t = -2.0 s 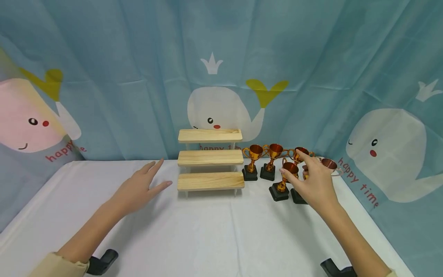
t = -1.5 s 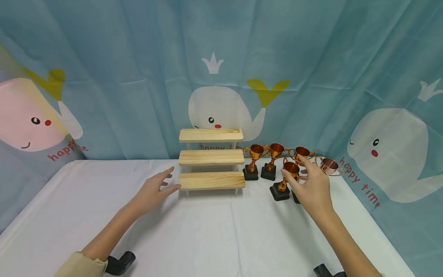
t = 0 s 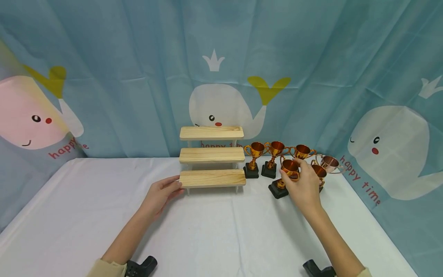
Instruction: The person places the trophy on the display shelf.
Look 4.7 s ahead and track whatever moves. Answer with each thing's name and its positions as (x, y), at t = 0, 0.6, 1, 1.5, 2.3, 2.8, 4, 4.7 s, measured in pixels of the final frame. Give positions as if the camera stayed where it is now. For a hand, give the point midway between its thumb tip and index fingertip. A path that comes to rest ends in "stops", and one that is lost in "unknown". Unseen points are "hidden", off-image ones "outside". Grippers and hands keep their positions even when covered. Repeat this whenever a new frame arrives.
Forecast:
small gold trophy with black base: (286, 176) (279, 176) (275, 172) (267, 166) (253, 153) (245, 144) (225, 126) (211, 118)
right hand: (284, 166) (280, 164) (274, 161) (266, 154) (251, 141) (243, 130) (219, 110) (205, 101)

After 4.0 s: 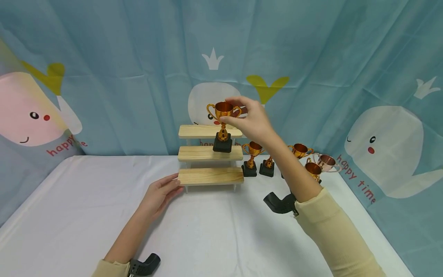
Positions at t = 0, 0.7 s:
small gold trophy with black base: (224, 125) (210, 117)
right hand: (218, 109) (204, 100)

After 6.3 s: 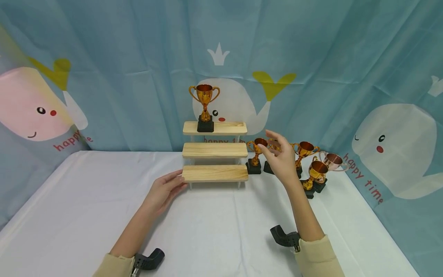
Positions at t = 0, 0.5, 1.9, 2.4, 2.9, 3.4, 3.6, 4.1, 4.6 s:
small gold trophy with black base: (257, 155) (257, 155) (257, 156) (257, 156) (260, 153) (262, 151) (263, 151) (266, 146) (266, 136)
right hand: (258, 138) (261, 139) (254, 145) (255, 145) (258, 142) (260, 140) (262, 138) (264, 133) (266, 121)

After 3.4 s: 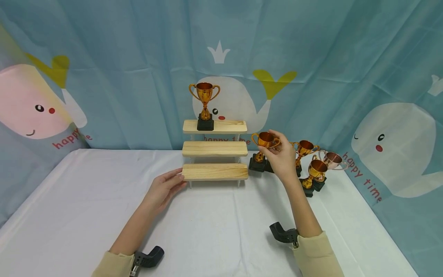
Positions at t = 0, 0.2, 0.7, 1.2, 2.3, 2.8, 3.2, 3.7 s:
small gold trophy with black base: (262, 150) (263, 149) (266, 145) (266, 135) (255, 117) (250, 112) (245, 109) (238, 105)
right hand: (260, 138) (262, 137) (264, 131) (266, 120) (254, 100) (248, 94) (243, 91) (234, 87)

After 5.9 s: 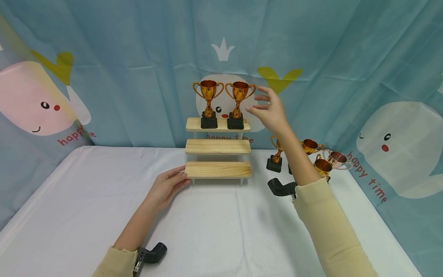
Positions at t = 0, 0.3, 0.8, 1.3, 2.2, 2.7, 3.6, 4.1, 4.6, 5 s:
right hand: (248, 95) (254, 105) (264, 115) (271, 122) (282, 133) (282, 137) (281, 142) (281, 141) (280, 136) (278, 132)

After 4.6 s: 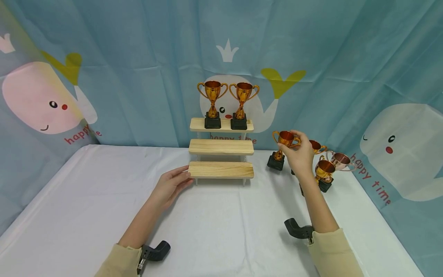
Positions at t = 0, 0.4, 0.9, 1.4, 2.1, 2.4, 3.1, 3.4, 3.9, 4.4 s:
small gold trophy with black base: (281, 149) (280, 146) (278, 140) (273, 136) (264, 130) (257, 129) (241, 128) (233, 128) (223, 127) (214, 127)
right hand: (283, 137) (281, 132) (279, 126) (274, 121) (264, 115) (255, 114) (237, 113) (230, 111) (218, 111) (209, 112)

